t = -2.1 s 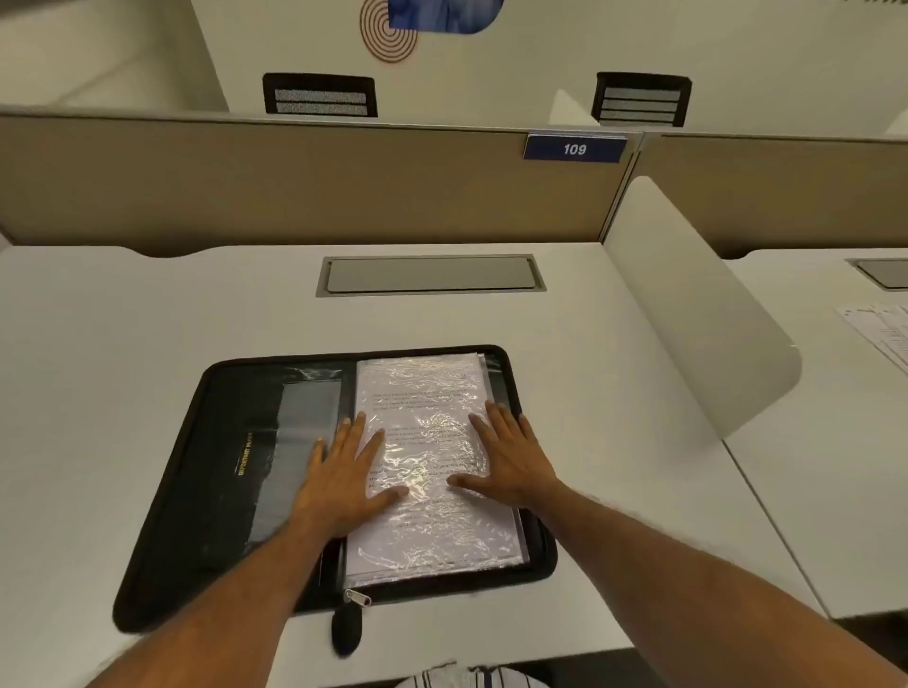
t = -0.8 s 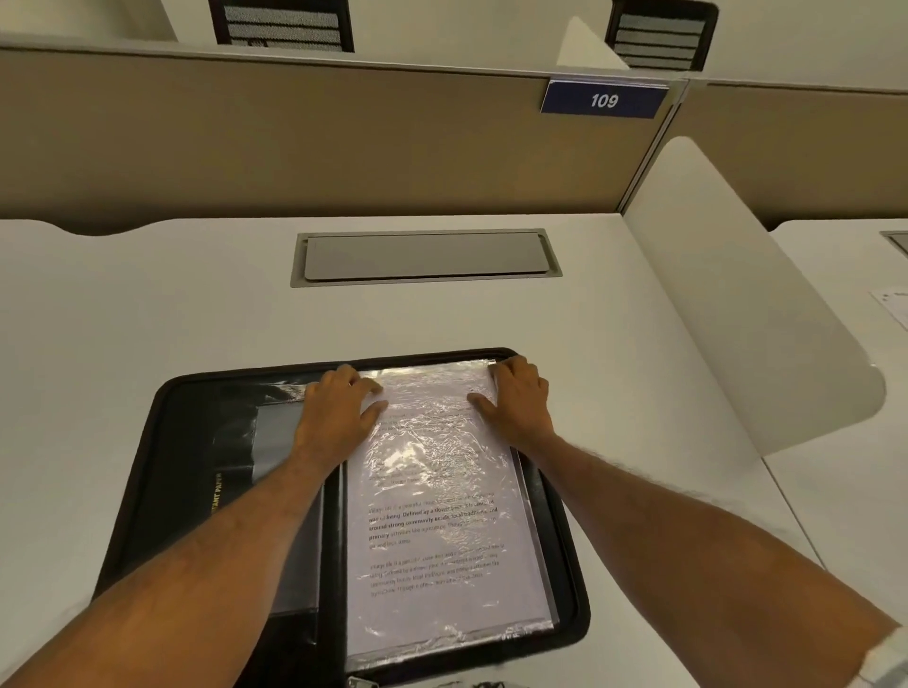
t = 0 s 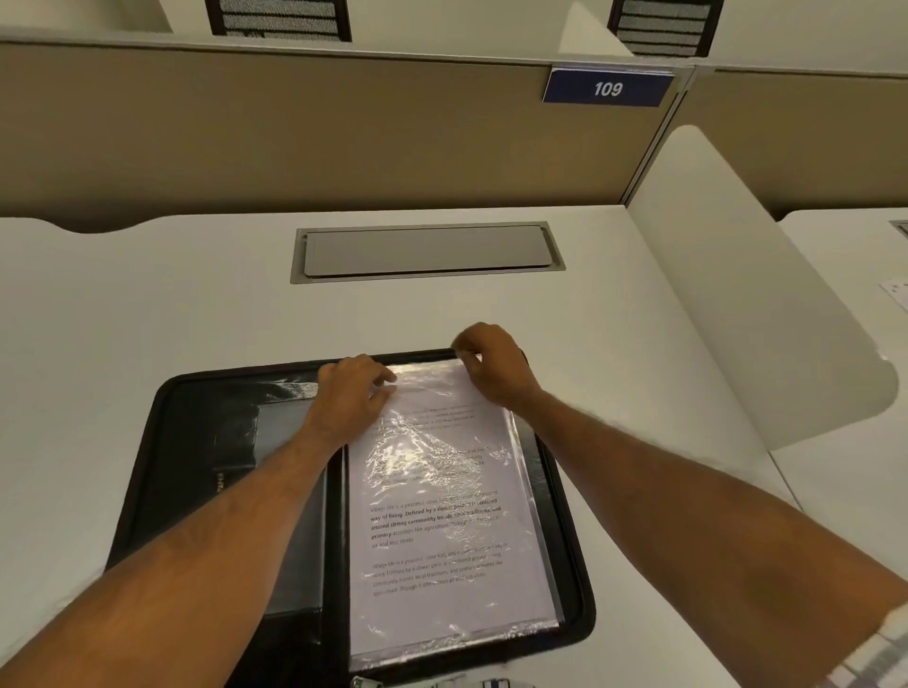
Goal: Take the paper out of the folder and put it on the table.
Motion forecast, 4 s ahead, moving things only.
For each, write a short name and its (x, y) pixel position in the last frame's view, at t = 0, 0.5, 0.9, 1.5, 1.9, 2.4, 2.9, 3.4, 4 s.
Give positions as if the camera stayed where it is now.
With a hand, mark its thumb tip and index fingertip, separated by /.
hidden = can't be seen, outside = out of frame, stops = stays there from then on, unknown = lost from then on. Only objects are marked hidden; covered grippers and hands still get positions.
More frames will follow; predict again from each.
printed paper sheet: (444, 504) (443, 499) (444, 485) (418, 357) (420, 369) (422, 345) (429, 237) (375, 301) (254, 411)
left hand: (392, 386)/(393, 377) (390, 377)/(396, 376) (391, 378)/(393, 361) (361, 334)/(336, 321) (358, 337)/(359, 331) (358, 316)/(355, 308) (354, 293)/(353, 285) (310, 351)/(313, 343) (202, 461)/(206, 452)
right hand: (465, 350)/(457, 349) (455, 379)/(451, 372) (450, 371)/(453, 361) (435, 245)/(439, 238) (472, 292)/(470, 305) (480, 321)/(476, 316) (492, 226)/(490, 223) (442, 323)/(440, 315) (333, 440)/(332, 425)

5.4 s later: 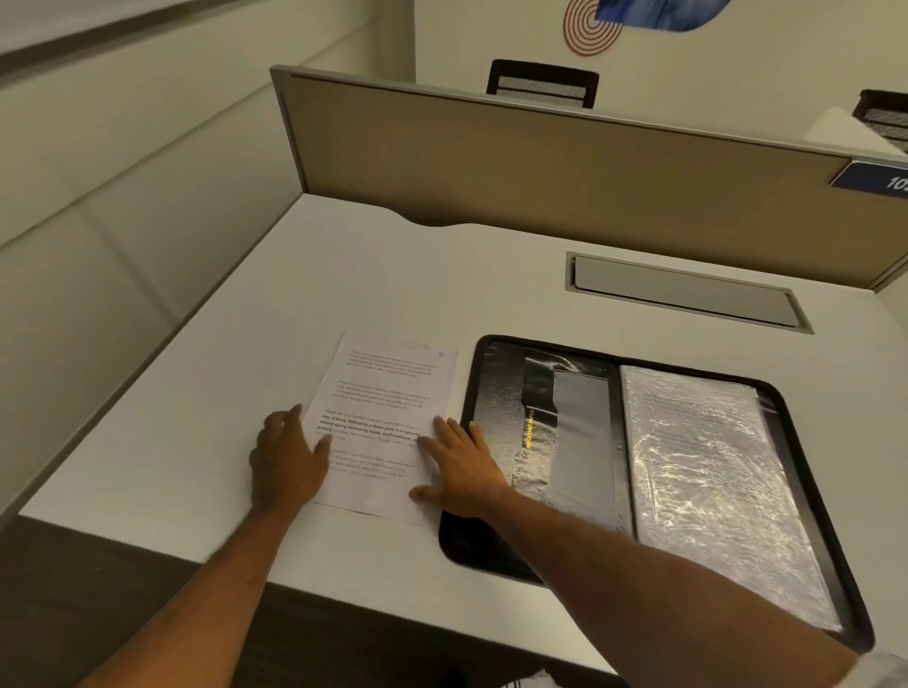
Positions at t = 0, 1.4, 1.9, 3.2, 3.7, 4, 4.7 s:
printed paper sheet: (383, 426) (307, 415) stops
clear plastic sleeve: (717, 489) (695, 489) (636, 448) (540, 462) stops
clear plastic sleeve: hidden hidden (825, 500) (825, 500) (802, 488) (777, 484) (746, 478)
left hand: (328, 439)/(297, 412) (664, 484)/(626, 430) (626, 403)/(626, 416) (668, 477)/(660, 429) (679, 480)/(668, 441) (695, 446)/(670, 411) (672, 376)/(670, 364)
right hand: (411, 488)/(420, 430) (710, 510)/(743, 491) (637, 491)/(655, 422) (729, 474)/(764, 454) (741, 453)/(767, 428) (752, 411)/(774, 400) (752, 383)/(748, 378)

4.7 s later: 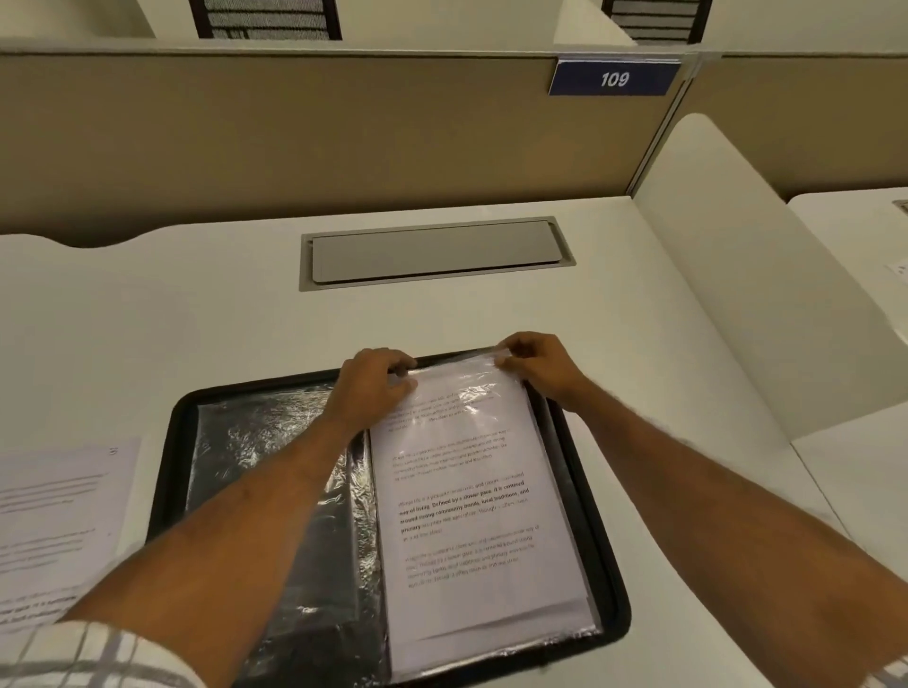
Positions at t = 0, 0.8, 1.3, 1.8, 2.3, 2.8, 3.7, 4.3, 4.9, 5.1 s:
printed paper sheet: (475, 499) (473, 505) (474, 490) (441, 415) (438, 363) (410, 273) (360, 375) (226, 540) (32, 637) (20, 638)
left hand: (414, 381)/(414, 364) (425, 385)/(412, 385) (413, 353)/(416, 356) (403, 314)/(399, 318) (377, 306)/(335, 305) (350, 268)/(346, 262) (285, 357)/(276, 344) (117, 517)/(138, 490) outside outside
right hand: (498, 362)/(495, 357) (462, 373)/(462, 366) (461, 368)/(465, 361) (453, 311)/(461, 308) (468, 293)/(468, 293) (462, 241)/(466, 245) (420, 381)/(418, 365) (309, 514)/(306, 499) (140, 607)/(150, 592) (117, 603)/(123, 597)

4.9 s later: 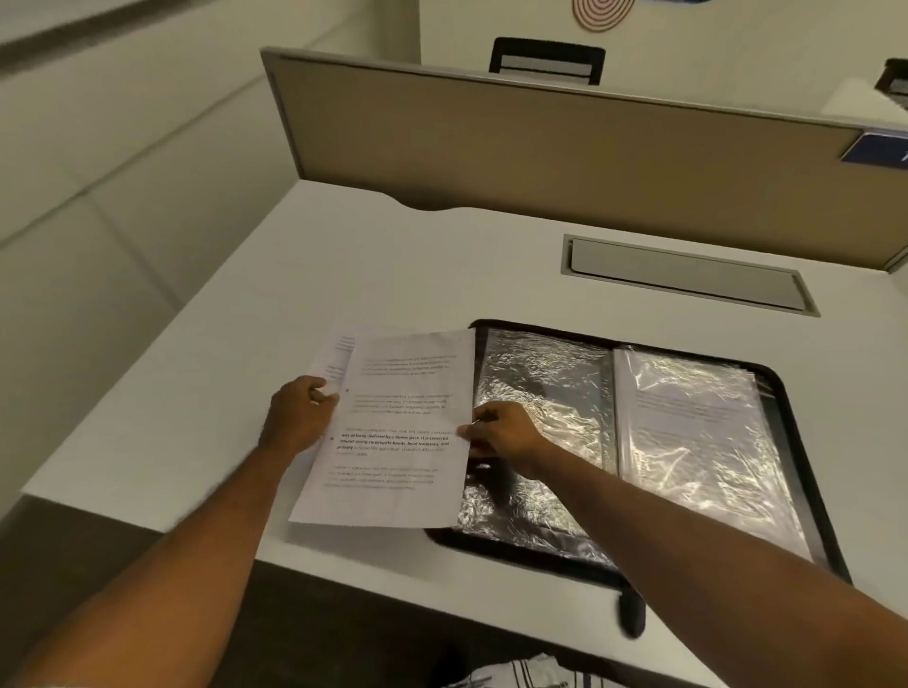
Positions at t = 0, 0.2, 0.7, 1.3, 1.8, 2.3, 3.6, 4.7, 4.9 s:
printed paper sheet: (394, 426) (387, 425) (374, 413) (368, 411) (335, 392) stops
clear plastic sleeve: (702, 447) (702, 447) (702, 447) (702, 447) (702, 447) (681, 472) (520, 446) (508, 449) (508, 449)
left hand: (335, 400)/(323, 387) (329, 402)/(297, 388) (332, 410)/(298, 388) (335, 403)/(307, 382) (521, 411)/(504, 381) (634, 447)/(621, 412) (489, 394)/(469, 367) (666, 384)/(657, 345) (670, 382)/(662, 348)
right hand: (462, 434)/(468, 428) (446, 426)/(452, 424) (417, 412)/(433, 404) (500, 405)/(508, 402) (671, 457)/(720, 445) (713, 477)/(734, 463) (708, 432)/(751, 402) (730, 377)/(753, 347) (725, 368)/(728, 350)

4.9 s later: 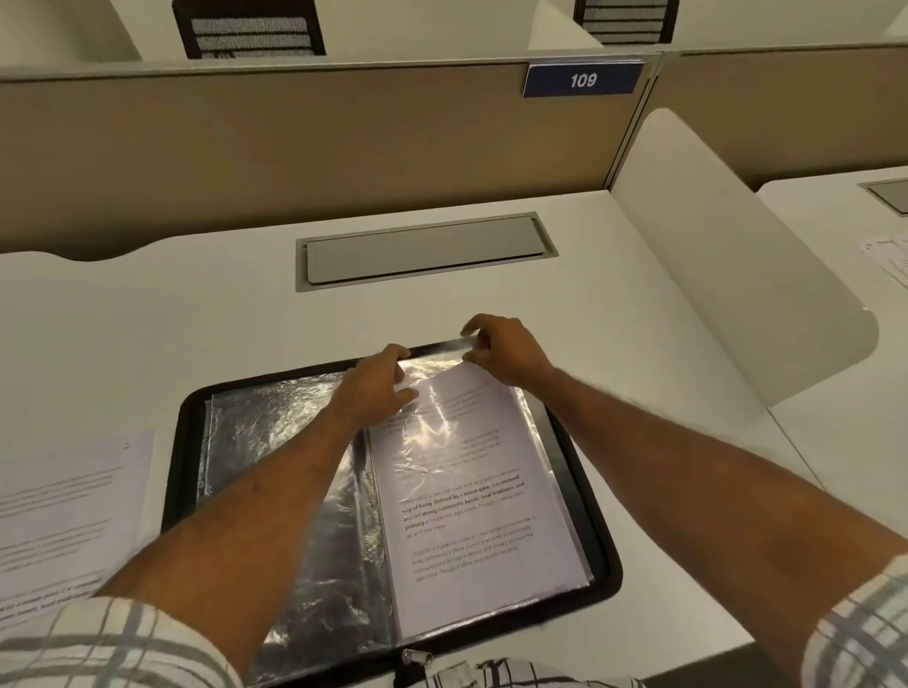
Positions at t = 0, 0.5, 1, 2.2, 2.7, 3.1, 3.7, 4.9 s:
printed paper sheet: (472, 492) (472, 492) (472, 492) (470, 494) (473, 476) (468, 444) (461, 439) (435, 378)
left hand: (419, 392)/(406, 354) (419, 369)/(416, 362) (409, 362)/(411, 358) (404, 372)/(407, 361) (399, 350)/(392, 337) (388, 345)/(390, 334) (407, 350)/(405, 345) (375, 301)/(355, 284)
right hand: (465, 357)/(465, 336) (480, 341)/(479, 340) (449, 319)/(452, 312) (466, 391)/(466, 372) (453, 349)/(451, 347) (443, 315)/(447, 306) (456, 342)/(459, 341) (464, 324)/(467, 321)

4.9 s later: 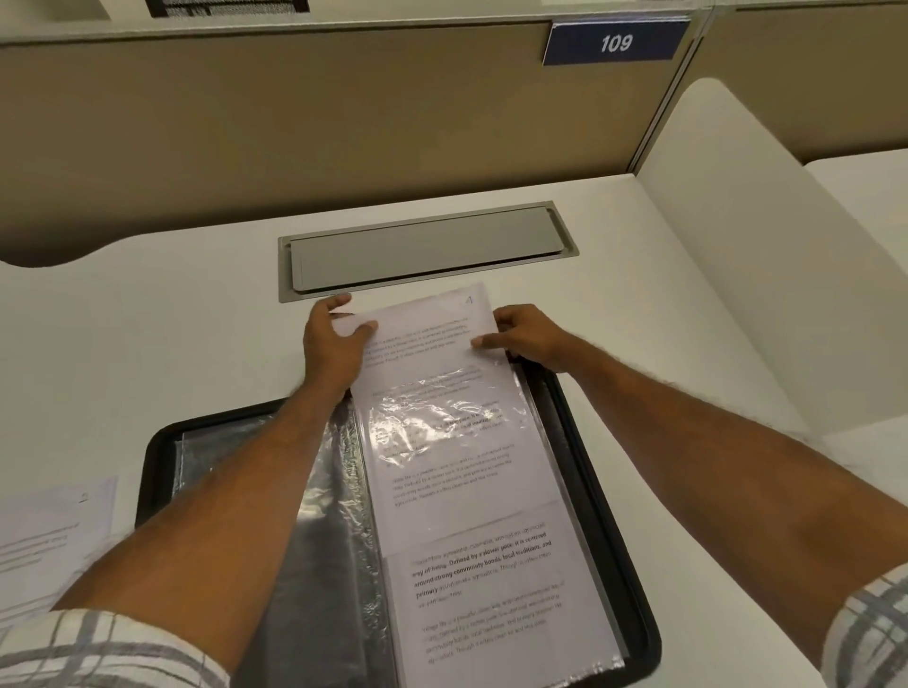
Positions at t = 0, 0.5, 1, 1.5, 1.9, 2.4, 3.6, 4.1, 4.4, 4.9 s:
printed paper sheet: (443, 414) (421, 316) (405, 249) (380, 392) (295, 508) (108, 665) outside outside stops
left hand: (371, 319)/(346, 298) (365, 320)/(366, 311) (336, 257)/(334, 248) (299, 377)/(303, 369) (196, 499)/(196, 481) outside outside (57, 637)/(20, 605) (214, 586)/(201, 544) (389, 547)/(376, 501)
right hand: (475, 344)/(478, 338) (477, 282)/(477, 287) (474, 289)/(471, 277) (457, 374)/(456, 366) (389, 470)/(387, 461) (229, 605)/(237, 600) (59, 622)/(96, 616) (312, 587)/(339, 541) (455, 570)/(530, 518) (484, 566)/(536, 517)

